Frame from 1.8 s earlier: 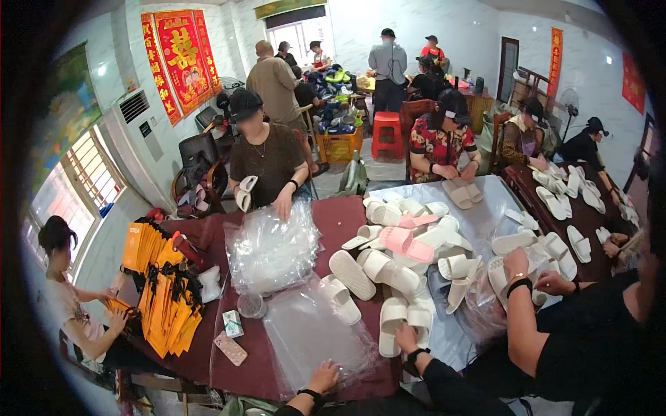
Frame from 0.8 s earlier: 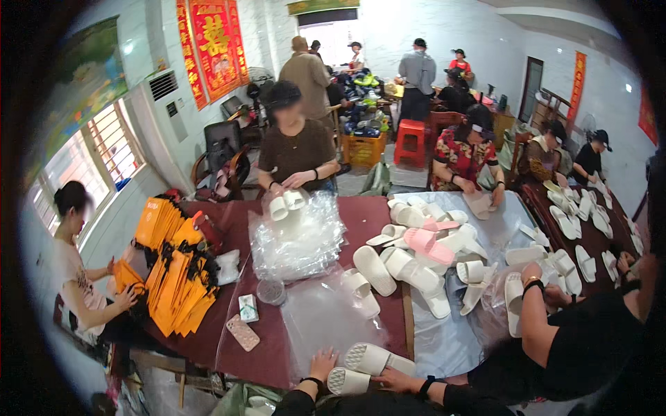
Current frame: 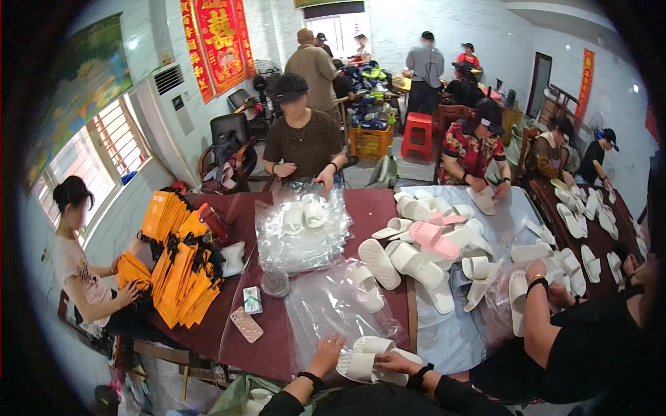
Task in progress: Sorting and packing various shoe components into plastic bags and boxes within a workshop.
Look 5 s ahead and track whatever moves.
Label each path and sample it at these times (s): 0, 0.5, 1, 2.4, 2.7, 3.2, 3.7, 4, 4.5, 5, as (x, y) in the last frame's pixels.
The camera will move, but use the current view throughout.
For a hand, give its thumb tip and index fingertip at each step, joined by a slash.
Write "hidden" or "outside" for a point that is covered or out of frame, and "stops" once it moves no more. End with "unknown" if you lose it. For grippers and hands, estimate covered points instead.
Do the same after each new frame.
pair of white slippers: (371, 361) (372, 361) (367, 355) (378, 317) (383, 316) (370, 339) (368, 342) (374, 354) (375, 329) (356, 323)
clear plastic bag: (335, 310) (332, 315) (336, 318) (367, 319) (370, 317) (365, 332) (362, 335) (370, 344) (371, 330) (352, 331)
left hand: (342, 351)/(346, 338) (326, 352)/(324, 340) (325, 340)/(325, 333) (356, 343)/(358, 323) (356, 347)/(363, 331) (343, 352)/(329, 337) (343, 360)/(343, 356) (341, 371)/(344, 371) (343, 331)/(348, 335) (302, 312)/(305, 328)
right hand: (377, 364)/(373, 361) (376, 365)/(373, 360) (373, 357)/(369, 353) (370, 346)/(379, 330) (373, 338)/(383, 323) (398, 349)/(412, 336) (399, 342)/(400, 343) (407, 365)/(407, 363) (411, 328)/(408, 331) (409, 316)/(405, 324)

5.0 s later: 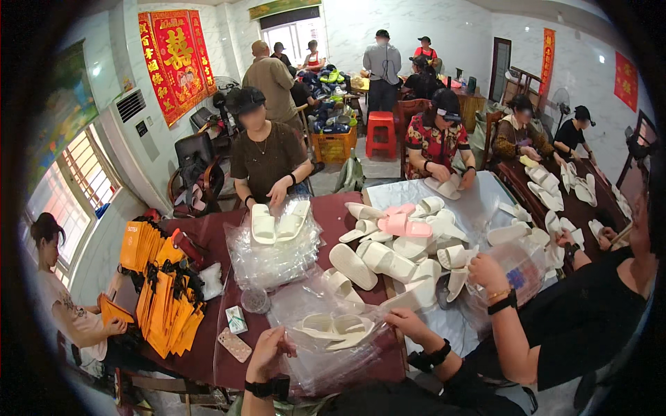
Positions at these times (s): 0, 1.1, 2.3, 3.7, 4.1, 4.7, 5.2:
pair of white slippers: (335, 330) (339, 328) (273, 409) outside stops
clear plastic bag: (333, 338) (338, 341) (283, 407) outside stops
green woven sack: (237, 408) (237, 408) outside outside outside outside outside
left hand: (280, 327)/(286, 342) (341, 345)/(348, 350) outside outside outside outside outside
right hand: (387, 316)/(385, 324) (344, 376)/(351, 326) (309, 395)/(303, 394) outside/(331, 401) (328, 400)/(317, 394) (310, 391)/(318, 391) (314, 371)/(321, 374)

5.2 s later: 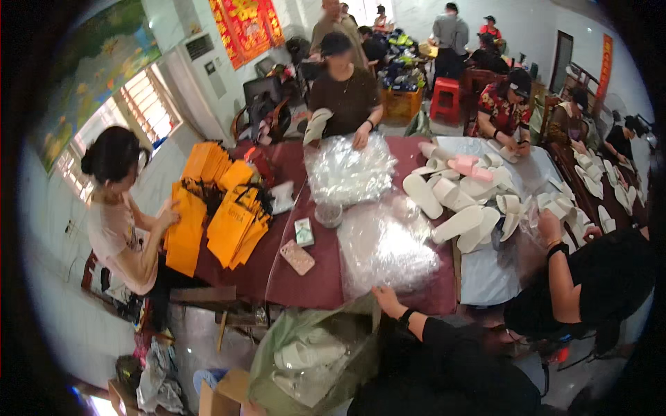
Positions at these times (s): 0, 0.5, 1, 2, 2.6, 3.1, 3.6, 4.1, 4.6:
green woven sack: (315, 356) (318, 351) (327, 341) stops
left hand: (255, 397)/(249, 392) (264, 376)/(258, 378) (311, 332)/(304, 326) (338, 307)/(334, 300) (337, 307)/(333, 300) (328, 315)/(325, 309) (328, 317)/(326, 311) (357, 297)/(355, 290) (393, 302)/(392, 287)
right hand: (374, 288)/(378, 294) (373, 291)/(379, 296) (430, 357)/(387, 358) (592, 335)/(588, 354) (570, 366)/(533, 398) outside outside (583, 355)/(572, 366) (444, 238)/(450, 218)

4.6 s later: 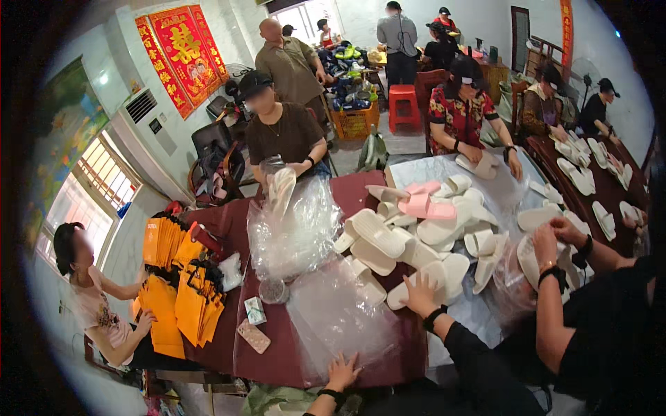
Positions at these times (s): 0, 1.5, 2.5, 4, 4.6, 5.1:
pair of white slippers: (432, 281) (405, 316) (395, 330) (381, 327) (388, 328) (392, 335)
left hand: (359, 368)/(356, 353) (354, 362)/(349, 346) (353, 364)/(350, 346) (345, 360)/(343, 345) (347, 359)/(345, 343) (343, 350)/(345, 340)
right hand: (402, 300)/(406, 276) (430, 298)/(424, 297) (422, 325)/(419, 321) (396, 318)/(398, 305) (382, 333)/(392, 331) (404, 330)/(398, 331)

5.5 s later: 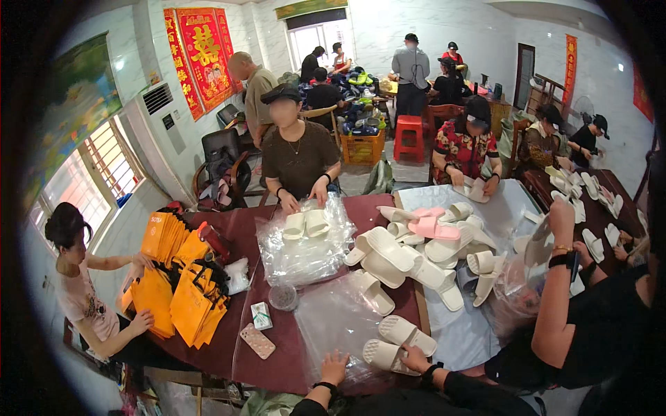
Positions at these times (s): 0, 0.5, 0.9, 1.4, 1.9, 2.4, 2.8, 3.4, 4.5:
pair of white slippers: (396, 345) (393, 344) (388, 367) (394, 356) (393, 345) (387, 330) (371, 328) (373, 333) (377, 336)
clear plastic bag: (338, 326) (338, 326) (340, 325) (343, 321) (346, 323) (354, 325) (351, 327) (357, 326) (363, 330)
left hand: (342, 366)/(348, 355) (342, 367)/(347, 355) (351, 356)/(351, 346) (362, 350)/(362, 340) (371, 350)/(368, 336) (392, 356)/(396, 342) (384, 358)/(390, 344) (375, 368)/(364, 361) (365, 375)/(362, 377)
right hand: (399, 358)/(402, 348) (398, 345)/(396, 345) (396, 361)/(392, 357) (397, 355)/(398, 351) (394, 349)/(397, 346) (394, 340)/(396, 334) (384, 344)/(386, 333) (398, 357)/(399, 342) (395, 357)/(401, 340)

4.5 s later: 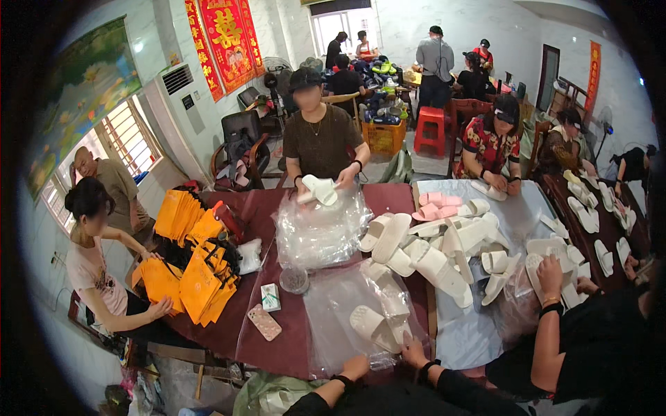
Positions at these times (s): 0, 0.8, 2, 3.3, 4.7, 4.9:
green woven sack: (273, 394) (273, 394) (273, 394) (302, 411) (299, 402) (294, 405)
pair of white slippers: (383, 324) (374, 325) (372, 331) (292, 407) stops
clear plastic bag: (369, 317) (366, 327) (371, 341) (296, 407) stops
left hand: (367, 363)/(364, 365) (356, 358)/(353, 360) (351, 366)/(346, 359) outside outside outside
right hand: (399, 347)/(406, 330) (407, 341)/(415, 323) (403, 333)/(394, 327) (314, 345)/(309, 317) (366, 217)/(372, 205) (332, 363)/(328, 354)

